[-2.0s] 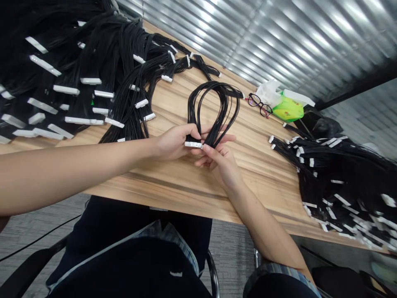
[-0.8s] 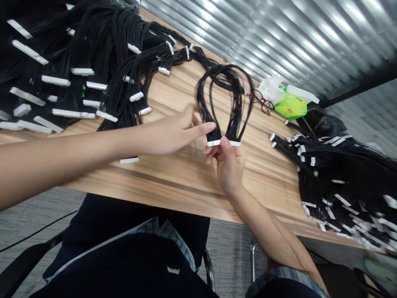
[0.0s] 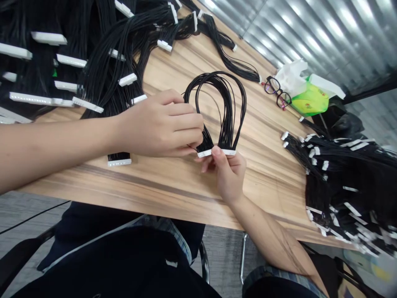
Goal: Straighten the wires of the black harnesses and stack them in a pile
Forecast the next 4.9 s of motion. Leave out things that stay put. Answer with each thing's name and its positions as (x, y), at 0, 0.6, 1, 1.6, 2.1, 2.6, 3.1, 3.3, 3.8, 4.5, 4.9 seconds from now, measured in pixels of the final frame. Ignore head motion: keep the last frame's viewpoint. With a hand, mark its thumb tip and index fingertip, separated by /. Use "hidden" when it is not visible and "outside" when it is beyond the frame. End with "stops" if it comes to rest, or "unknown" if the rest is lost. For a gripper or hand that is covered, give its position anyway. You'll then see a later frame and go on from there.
black wire harness with white connectors: (216, 113) (247, 99) (230, 108) (217, 117) (234, 103) (219, 113) (227, 110) (221, 109) (210, 110) (224, 107) (233, 112)
left hand: (202, 146)/(190, 143) (195, 143)/(193, 143) (188, 145)/(199, 150) (201, 149)/(187, 146) (189, 171)/(175, 166) (191, 120)/(179, 112) (183, 113)/(191, 121) (192, 111)/(192, 120) unknown
right hand: (212, 142)/(206, 157) (232, 143)/(223, 148) (219, 156)/(212, 164) (211, 155)/(207, 164) (231, 143)/(222, 154) (221, 148)/(213, 161) (227, 151)/(217, 161) (222, 151)/(211, 164) (208, 160)/(200, 179) (221, 159)/(216, 165) (232, 150)/(222, 159)

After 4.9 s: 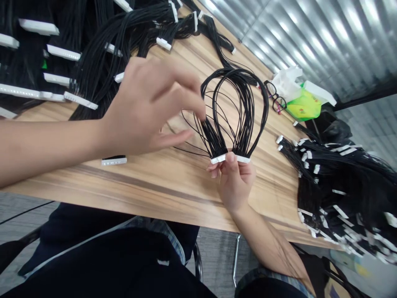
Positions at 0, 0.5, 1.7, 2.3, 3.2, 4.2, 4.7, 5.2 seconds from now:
black wire harness with white connectors: (231, 114) (219, 120) (219, 112) (218, 117) (213, 112) (170, 146) (156, 157) (165, 146)
left hand: (195, 128)/(198, 112) (201, 140)/(196, 152) (188, 168)/(165, 163) (183, 107)/(167, 106) (185, 94)/(182, 100) (199, 144)/(195, 135) (187, 152)/(190, 158) unknown
right hand: (228, 152)/(219, 161) (220, 152)/(210, 164) (227, 146)/(218, 158) (223, 151)/(211, 162) (210, 149)/(205, 165) (192, 178)/(193, 195) (191, 189)/(194, 205) (198, 173)/(197, 192)

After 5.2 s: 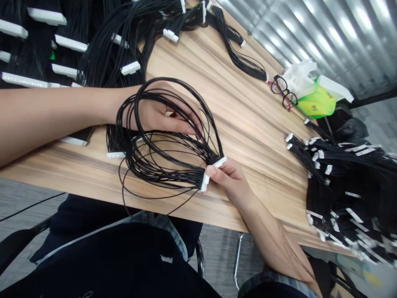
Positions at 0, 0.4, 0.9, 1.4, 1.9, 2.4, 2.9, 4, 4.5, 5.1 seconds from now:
black wire harness with white connectors: (171, 139) (158, 151) (182, 130) (226, 109) (219, 112) (212, 115) (216, 107) (173, 153) (196, 135) (215, 115)
right hand: (204, 168)/(202, 187) (193, 179)/(196, 197) (211, 160)/(205, 176) (229, 145)/(219, 159) (221, 143)/(212, 158) (214, 143)/(209, 159) (228, 142)/(218, 156) (201, 174)/(199, 190) (215, 153)/(209, 168) (223, 145)/(214, 158)

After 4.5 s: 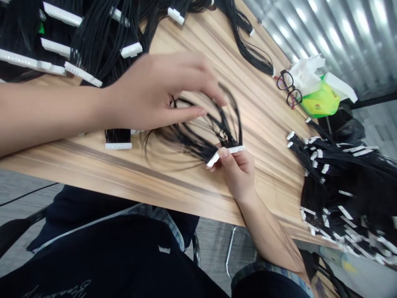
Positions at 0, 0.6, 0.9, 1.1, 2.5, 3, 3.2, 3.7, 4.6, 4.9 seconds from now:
black wire harness with white connectors: (200, 128) (221, 108) (221, 108) (220, 108) (241, 100) (229, 102) (223, 108) (217, 109) (216, 105) (191, 124)
left hand: (207, 110)/(217, 112) (205, 133)/(205, 143) (206, 137)/(210, 147) (203, 136)/(208, 148) (202, 176)/(174, 162) (201, 134)/(206, 135) (194, 125)/(201, 139) (201, 135)/(197, 139) (203, 112)/(197, 111) (210, 105)/(197, 102)
right hand: (220, 148)/(211, 163) (227, 140)/(217, 153) (227, 139)/(217, 154) (226, 139)/(216, 154) (243, 131)/(233, 144) (230, 138)/(221, 149) (227, 141)/(216, 151) (221, 141)/(211, 153) (223, 139)/(214, 151) (208, 147)/(202, 165)

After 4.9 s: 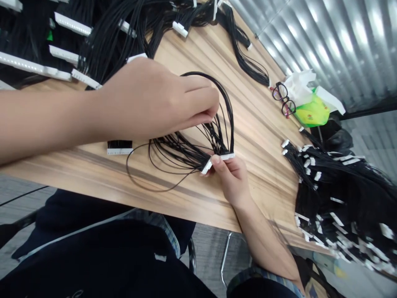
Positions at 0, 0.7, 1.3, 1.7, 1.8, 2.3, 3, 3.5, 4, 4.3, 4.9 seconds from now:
black wire harness with white connectors: (194, 131) (173, 160) (181, 156) (181, 156) (198, 139) (218, 116) (221, 117) (233, 114) (233, 118) (227, 116) (216, 115)
left hand: (213, 115)/(199, 110) (211, 147)/(200, 148) (213, 140)/(208, 136) (209, 136)/(209, 131) (207, 125)/(220, 118) (210, 129)/(203, 141) (212, 150)/(197, 139) (219, 139)/(201, 132) (212, 124)/(190, 123) (219, 140)/(204, 150) (210, 160)/(196, 151)
right hand: (209, 154)/(203, 171) (205, 173)/(196, 192) (203, 174)/(198, 191) (203, 174)/(197, 185) (217, 159)/(208, 168) (225, 147)/(214, 158) (223, 147)/(213, 159) (236, 143)/(224, 154) (235, 149)/(223, 159) (228, 152)/(217, 159) (222, 149)/(214, 159)

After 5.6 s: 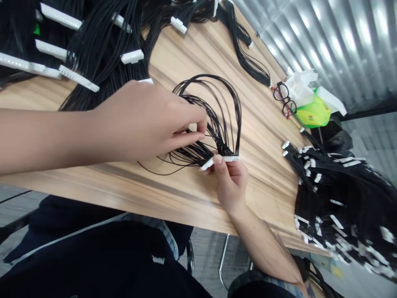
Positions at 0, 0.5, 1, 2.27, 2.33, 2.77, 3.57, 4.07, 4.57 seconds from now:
black wire harness with white connectors: (208, 123) (171, 165) (166, 170) (217, 118) (217, 117) (212, 116) (219, 113) (217, 113) (230, 111)
left hand: (205, 126)/(194, 129) (205, 149)/(198, 150) (208, 158)/(199, 156) unknown
right hand: (217, 154)/(209, 162) (201, 180)/(197, 197) (197, 180)/(192, 195) (222, 149)/(211, 158) (220, 149)/(210, 158) (214, 151)/(205, 160) (225, 149)/(215, 157) (225, 147)/(215, 158) (241, 142)/(229, 154)

